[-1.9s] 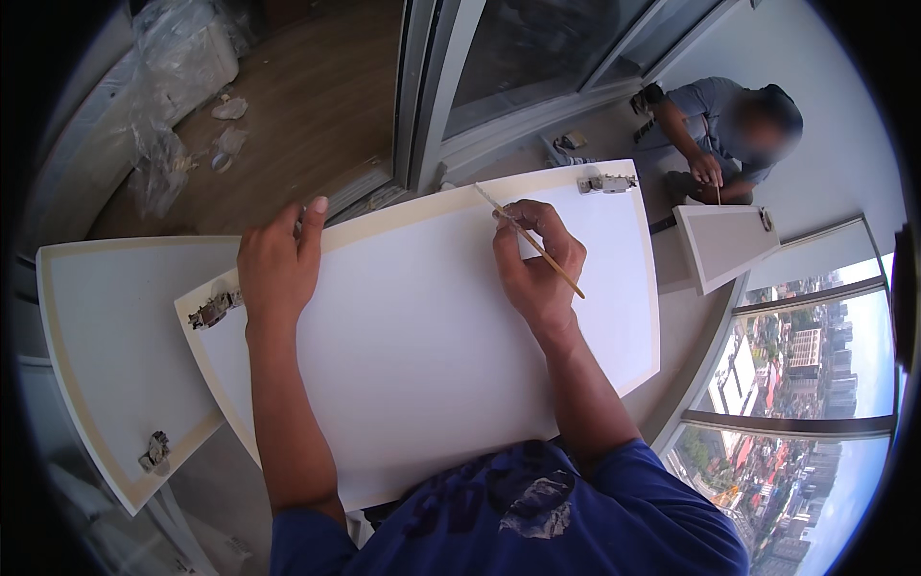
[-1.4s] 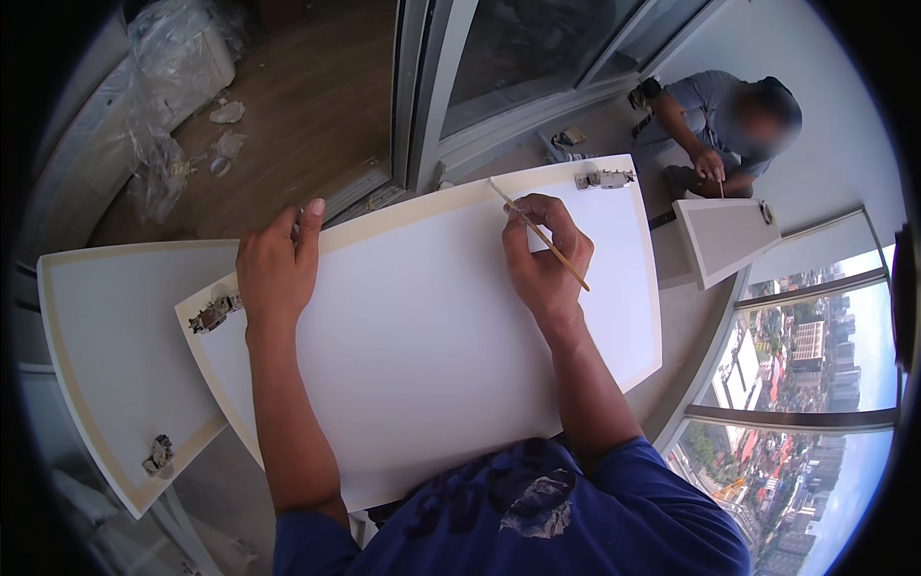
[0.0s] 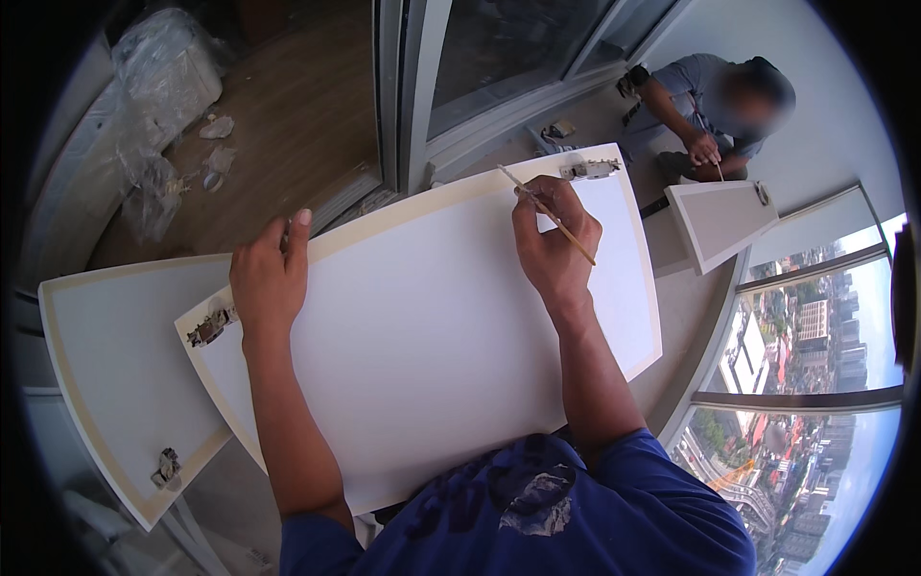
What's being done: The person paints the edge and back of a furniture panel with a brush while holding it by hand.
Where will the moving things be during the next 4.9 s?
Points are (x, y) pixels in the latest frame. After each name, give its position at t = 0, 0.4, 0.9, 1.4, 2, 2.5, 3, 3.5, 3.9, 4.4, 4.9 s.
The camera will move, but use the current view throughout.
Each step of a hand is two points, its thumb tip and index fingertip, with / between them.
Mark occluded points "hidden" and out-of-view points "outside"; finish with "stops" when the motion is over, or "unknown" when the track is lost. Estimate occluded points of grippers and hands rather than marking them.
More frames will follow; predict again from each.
thin wooden paintbrush: (548, 215) (532, 223) (536, 222) (548, 216) (553, 212) (547, 216) (572, 206) (578, 205) (530, 224) (574, 204) (530, 224)
right hand: (523, 199)/(530, 191) (510, 208)/(513, 195) (517, 212)/(515, 196) (530, 205)/(527, 190) (536, 204)/(533, 189) (528, 205)/(525, 189) (551, 192)/(552, 180) (557, 192)/(557, 181) (510, 211)/(509, 196) (555, 192)/(557, 180) (509, 211)/(510, 196)

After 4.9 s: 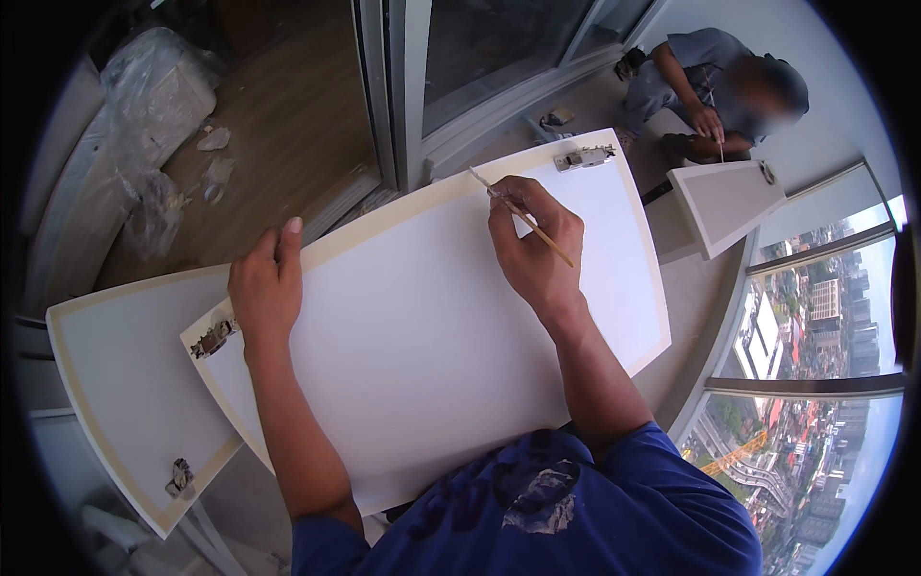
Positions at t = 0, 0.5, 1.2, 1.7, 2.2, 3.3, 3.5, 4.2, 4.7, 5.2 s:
thin wooden paintbrush: (522, 217) (496, 228) (489, 233) (529, 213) (539, 213) (565, 240) (561, 284) (549, 298) (550, 298) (557, 287)
white hinged cabinet panel with taped edges: (436, 323) (434, 322) (433, 323) (433, 322) (437, 321) (447, 311) (448, 311) (455, 311) (450, 316) (447, 319)
left hand: (294, 218)/(285, 257) (295, 219)/(286, 259) (296, 217)/(286, 260) (296, 217)/(286, 259) (295, 217)/(285, 257) (289, 217)/(279, 240) (286, 217)/(277, 232) (455, 207)/(461, 165) (444, 218)/(433, 183) (245, 236)/(221, 224)
right hand: (500, 205)/(499, 190) (474, 217)/(474, 201) (469, 221)/(467, 207) (507, 202)/(508, 189) (518, 200)/(518, 187) (546, 230)/(542, 216) (546, 281)/(543, 259) (541, 299)/(541, 271) (540, 298)/(540, 270) (543, 291)/(548, 256)

